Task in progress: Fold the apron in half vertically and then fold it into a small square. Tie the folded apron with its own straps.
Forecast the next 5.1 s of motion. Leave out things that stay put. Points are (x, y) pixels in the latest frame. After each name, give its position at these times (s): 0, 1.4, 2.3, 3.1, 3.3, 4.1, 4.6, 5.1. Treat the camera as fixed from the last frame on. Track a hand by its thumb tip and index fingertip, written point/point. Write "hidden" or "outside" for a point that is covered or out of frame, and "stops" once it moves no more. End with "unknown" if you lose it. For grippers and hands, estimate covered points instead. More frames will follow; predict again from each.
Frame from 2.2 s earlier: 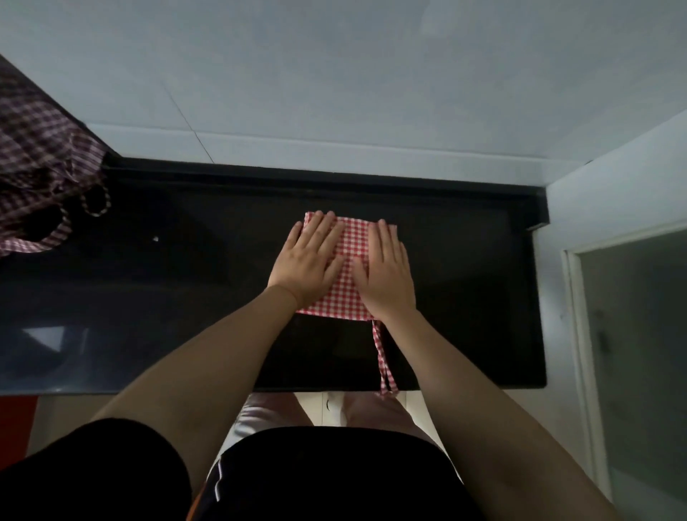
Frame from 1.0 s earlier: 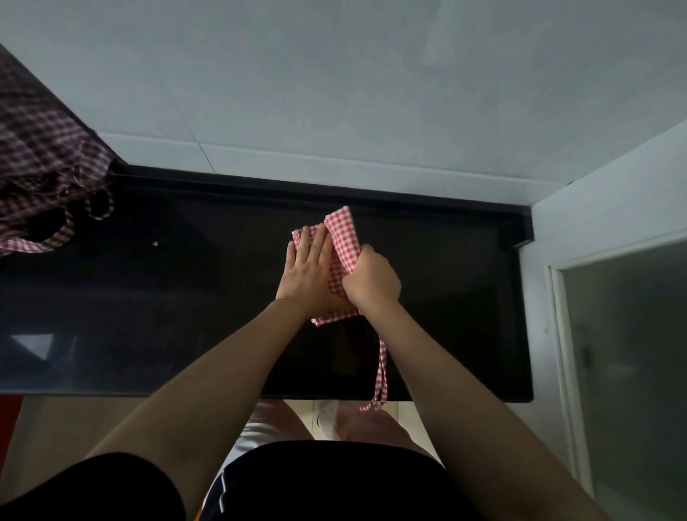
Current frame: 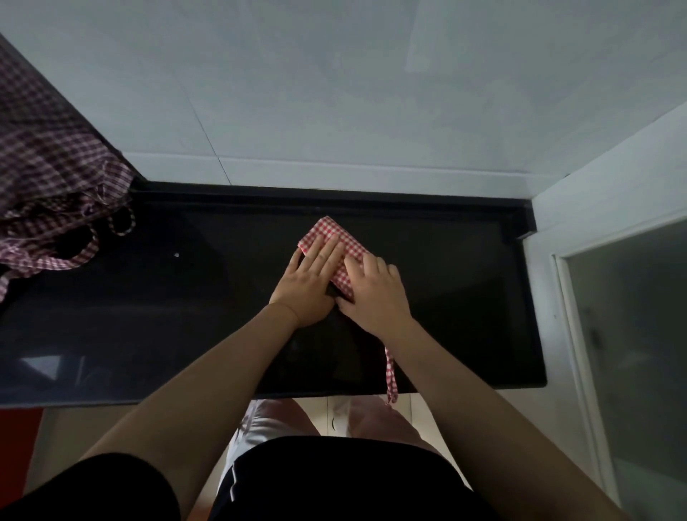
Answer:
red and white gingham apron: (346, 264) (406, 242) (268, 175) outside (209, 48) (188, 95) (232, 265) (214, 205)
left hand: (331, 290)/(338, 242) (411, 234)/(387, 233) (245, 131)/(261, 124) outside outside/(210, 42) (124, 6)/(175, 30) (228, 200)/(262, 208) (180, 139)/(220, 167)
right hand: (337, 296)/(347, 259) (416, 229)/(415, 217) (439, 76)/(421, 102) (392, 123)/(377, 111) (383, 86)/(370, 28) (228, 205)/(242, 230) (225, 128)/(256, 169) (379, 10)/(307, 93)

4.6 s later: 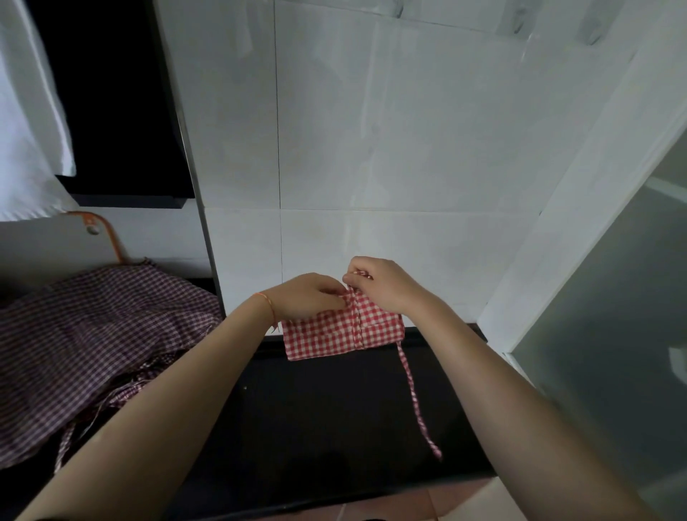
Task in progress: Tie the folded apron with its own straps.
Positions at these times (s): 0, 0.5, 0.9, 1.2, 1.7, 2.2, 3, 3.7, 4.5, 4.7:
red and white gingham apron: (342, 325) (335, 303) (318, 307) (298, 287) (293, 270) (329, 362) (326, 300) (344, 293) (406, 362) (403, 367)
left hand: (347, 296)/(351, 303) (335, 279)/(339, 289) (320, 280)/(314, 291) (296, 277)/(310, 283) (296, 274)/(315, 272) (353, 336)/(337, 340) (317, 272)/(319, 274) (316, 274)/(332, 277) (386, 366)/(389, 356) (389, 377)/(393, 370)
right hand: (345, 276)/(352, 288) (384, 245)/(365, 266) (376, 271)/(367, 280) (388, 260)/(380, 268) (336, 295)/(326, 304) (354, 308)/(351, 322) (355, 295)/(357, 314) (367, 293)/(363, 302) (418, 363)/(410, 359) (423, 365)/(411, 360)

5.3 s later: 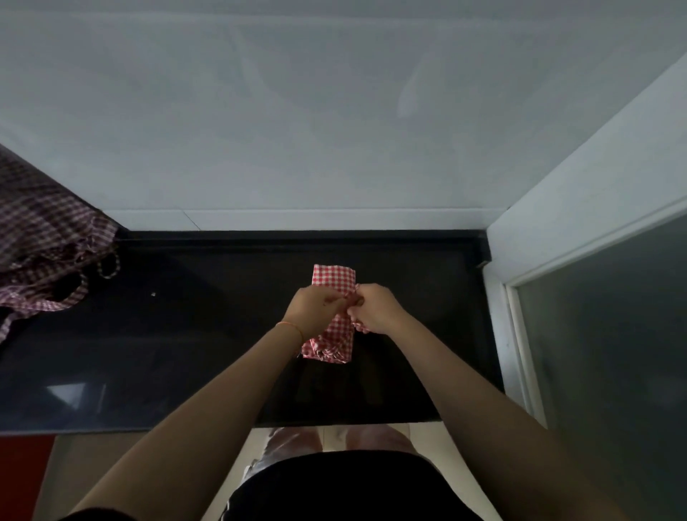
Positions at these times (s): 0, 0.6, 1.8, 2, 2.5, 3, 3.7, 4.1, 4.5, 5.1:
left hand: (357, 296)/(345, 315) (346, 295)/(349, 301) (341, 304)/(340, 302) (337, 304)/(340, 302) (338, 308)/(339, 308) (337, 315)/(338, 316) (318, 323)/(317, 326) (329, 325)/(323, 333) (328, 312)/(332, 323) (303, 316)/(308, 329)
right hand: (350, 307)/(348, 307) (351, 311)/(349, 309) (343, 316)/(343, 314) (342, 307)/(347, 298) (344, 307)/(347, 303) (350, 303)/(350, 309) (360, 320)/(359, 309) (345, 317)/(346, 329) (346, 318)/(340, 321) (365, 308)/(358, 312)

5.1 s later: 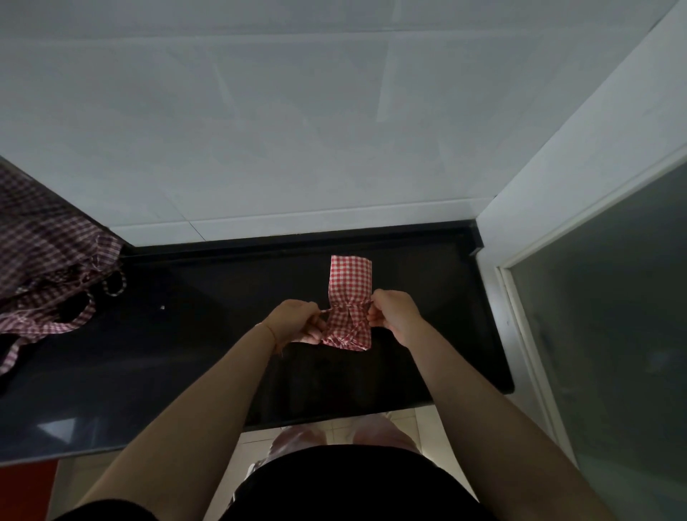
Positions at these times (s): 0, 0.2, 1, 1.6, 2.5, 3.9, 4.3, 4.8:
left hand: (315, 314)/(322, 324) (326, 328)/(327, 338) (342, 316)/(343, 328) (345, 301)/(351, 311) (347, 305)/(349, 314) (350, 310)/(345, 310) (344, 308)/(347, 304) (337, 313)/(341, 300)
right hand: (373, 300)/(367, 305) (360, 304)/(356, 310) (354, 304)/(354, 312) (348, 306)/(346, 316) (354, 304)/(341, 296) (342, 313)/(345, 317) (346, 308)/(345, 302) (338, 315)/(337, 296)

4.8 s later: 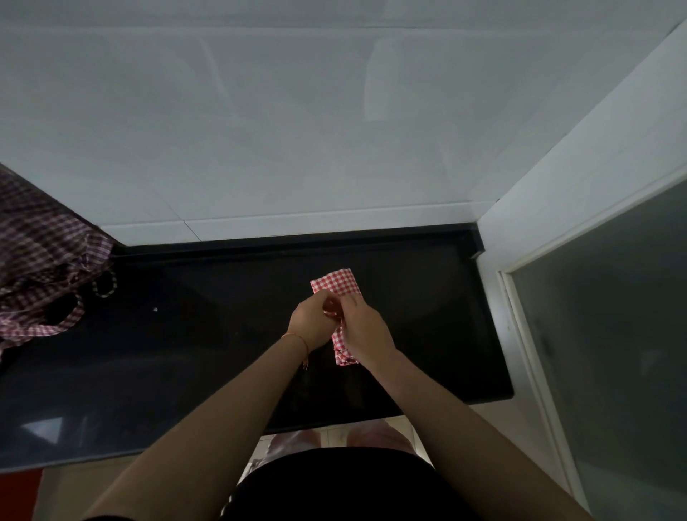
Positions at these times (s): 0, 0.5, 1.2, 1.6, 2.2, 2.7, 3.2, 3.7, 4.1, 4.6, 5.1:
red and white gingham apron: (340, 316) (342, 317) (345, 319) (344, 320) (343, 315) (342, 316) (348, 319) (352, 322) stops
left hand: (336, 317)/(341, 303) (341, 317)/(348, 314) (345, 318)/(345, 319) (341, 320)/(338, 318) (345, 319)/(342, 318) (336, 314)/(333, 318) (347, 317)/(361, 311) (349, 320)/(366, 314) (350, 315)/(366, 312) (353, 321)/(361, 311) (341, 327)/(352, 326)
right hand: (337, 319)/(337, 299) (341, 326)/(344, 313) (351, 320)/(345, 314) (357, 316)/(355, 318) (357, 313)/(354, 312) (355, 317)/(355, 317) (353, 318)/(353, 330) (354, 312)/(352, 322) (355, 310)/(353, 317) (352, 318)/(348, 322) (359, 324)/(357, 335)

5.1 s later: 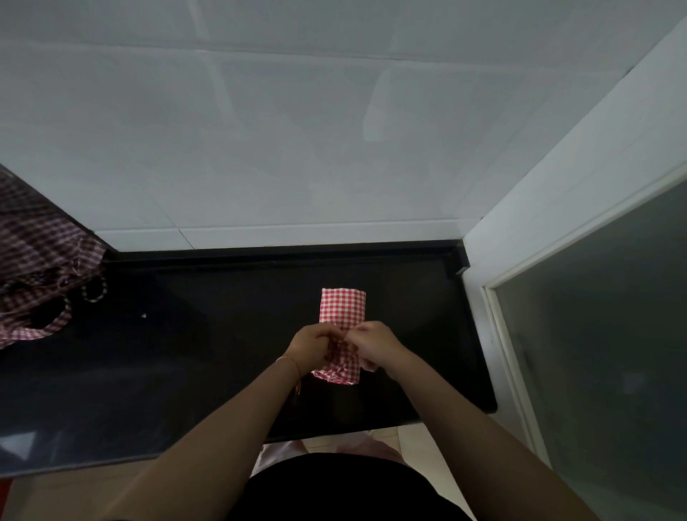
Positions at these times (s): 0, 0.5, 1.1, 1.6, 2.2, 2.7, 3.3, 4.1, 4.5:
left hand: (329, 337)/(340, 336) (337, 333)/(339, 332) (333, 329)/(334, 324) (337, 337)/(333, 330) (337, 338)/(339, 339) (332, 328)/(338, 327) (333, 326)/(335, 323) (345, 331)/(343, 335) (340, 331)/(339, 326)
right hand: (346, 334)/(344, 345) (345, 336)/(350, 329) (343, 333)/(345, 331) (349, 327)/(346, 339) (344, 331)/(341, 336) (346, 333)/(341, 336) (345, 334)/(340, 333) (349, 336)/(346, 340) (349, 336)/(347, 341)

